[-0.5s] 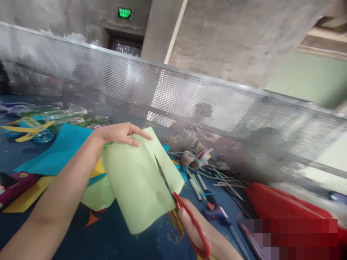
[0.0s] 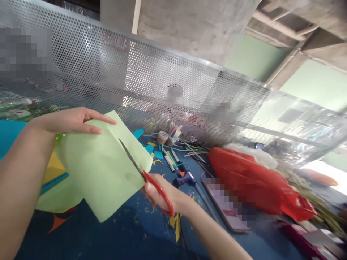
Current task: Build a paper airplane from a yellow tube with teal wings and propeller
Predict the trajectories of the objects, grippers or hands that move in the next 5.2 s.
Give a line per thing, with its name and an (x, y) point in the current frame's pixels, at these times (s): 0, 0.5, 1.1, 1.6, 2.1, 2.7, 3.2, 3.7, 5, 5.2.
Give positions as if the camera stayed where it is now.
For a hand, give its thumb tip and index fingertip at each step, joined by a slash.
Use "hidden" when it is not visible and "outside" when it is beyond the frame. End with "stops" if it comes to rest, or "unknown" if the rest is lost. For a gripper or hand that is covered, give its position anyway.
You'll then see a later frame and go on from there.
left hand: (104, 131)/(113, 123) (106, 132)/(114, 120) (106, 132)/(116, 120) (104, 134)/(119, 121) (103, 134)/(119, 121) (103, 135)/(119, 121) (106, 134)/(118, 121) (106, 136)/(115, 122) (111, 135)/(117, 121) (110, 135)/(116, 121)
right hand: (146, 187)/(152, 198) (144, 184)/(152, 196) (144, 184)/(151, 197) (144, 182)/(148, 197) (144, 182)/(148, 196) (143, 181)/(148, 192) (144, 179)/(148, 196) (139, 189)/(147, 198) (139, 186)/(150, 192) (140, 185)/(150, 193)

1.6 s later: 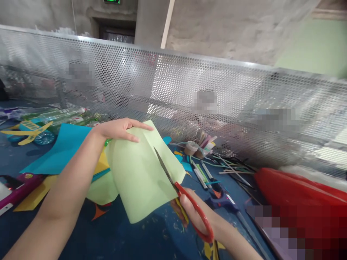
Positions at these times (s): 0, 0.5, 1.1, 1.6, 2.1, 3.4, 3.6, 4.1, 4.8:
light green paper sheet: (142, 173) (142, 173) (141, 173) (139, 173) (132, 171) (135, 170) (134, 169) (141, 177) (144, 181)
left hand: (140, 141)/(152, 129) (140, 141)/(153, 129) (140, 141)/(153, 129) (141, 141)/(151, 128) (140, 142)/(147, 130) (145, 141)/(149, 129) (144, 142)/(148, 129) (142, 147)/(154, 131) (142, 152)/(160, 136)
right hand: (178, 195)/(180, 212) (178, 194)/(180, 210) (177, 193)/(180, 206) (178, 191)/(179, 211) (175, 201)/(179, 213) (174, 198)/(183, 207) (176, 198)/(183, 208) (179, 196)/(181, 208) unknown

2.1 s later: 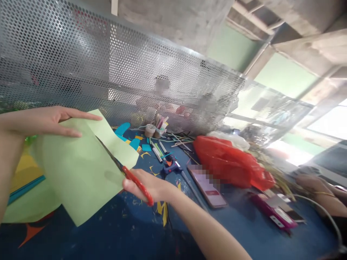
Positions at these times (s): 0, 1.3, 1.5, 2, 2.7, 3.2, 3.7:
light green paper sheet: (79, 168) (81, 165) (81, 165) (88, 172) (89, 175) (87, 179) (86, 180)
left hand: (83, 132)/(94, 117) (89, 130)/(97, 115) (87, 131)/(95, 115) (83, 137)/(101, 117) (80, 143)/(106, 122) stops
right hand: (121, 184)/(132, 192) (121, 181)/(136, 185) (122, 180)/(135, 186) (125, 177)/(134, 186) unknown

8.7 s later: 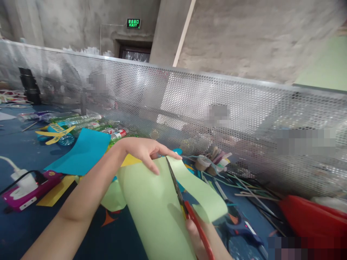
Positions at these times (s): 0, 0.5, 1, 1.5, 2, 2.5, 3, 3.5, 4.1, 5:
red and yellow scissors: (187, 207) (186, 206) (186, 211) (211, 197) (199, 197) (207, 205) stops
light green paper sheet: (155, 208) (154, 208) (152, 205) (124, 173) (121, 169) stops
light green paper strip: (201, 191) (201, 187) (193, 172) (139, 141) (170, 140) (180, 186) (196, 177) (212, 186) (218, 174) (204, 188)
yellow tube airplane with teal wings: hidden (172, 169) (172, 169) (172, 169) (172, 169) (172, 169) (172, 169) (172, 168) (174, 163) (178, 159)
left hand: (160, 176)/(183, 159) (159, 176)/(184, 158) (155, 167)/(177, 150) (123, 141)/(131, 135) (170, 134)/(173, 128) (181, 159)/(188, 148) (158, 153)/(163, 147) (155, 157)/(158, 155) (159, 149)/(161, 147) (166, 140)/(164, 131)
right hand: (182, 217)/(173, 195) (181, 217)/(173, 198) (189, 243)/(183, 231) (209, 190)/(215, 203) (200, 194)/(201, 197) (184, 194)/(177, 187) (196, 184)/(193, 182) (215, 181)/(213, 183) (214, 184)/(215, 181) unknown

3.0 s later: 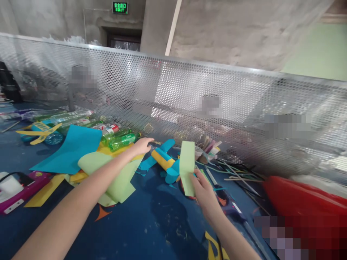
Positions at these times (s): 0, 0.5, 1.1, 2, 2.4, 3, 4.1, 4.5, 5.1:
light green paper strip: (187, 166) (202, 174) (208, 162) (195, 176) (189, 182) (183, 143) (170, 145) (166, 146) (170, 151)
yellow tube airplane with teal wings: (162, 160) (163, 160) (164, 155) (167, 150) (164, 152) (164, 182) (164, 180) (163, 181) (160, 182)
left hand: (151, 146)/(156, 140) (148, 151)/(152, 148) (151, 142)/(153, 140) (158, 133)/(156, 124) (157, 129)/(156, 126) (177, 167)/(188, 146) (174, 165)/(181, 142) (169, 167)/(178, 143) (170, 143)/(169, 145)
right hand: (187, 173)/(185, 171) (205, 168)/(203, 170) (204, 172)/(205, 169) unknown

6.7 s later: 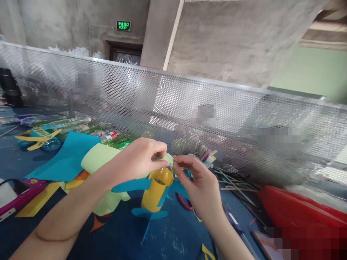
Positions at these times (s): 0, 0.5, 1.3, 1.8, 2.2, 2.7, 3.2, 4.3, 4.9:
right hand: (175, 166)/(174, 162) (174, 163)/(173, 164) (173, 164)/(173, 166) (173, 164)/(173, 165) (171, 164)/(169, 154) (171, 162)/(168, 158) (173, 165)/(168, 156) (176, 168)/(172, 166) (174, 164)/(168, 158)

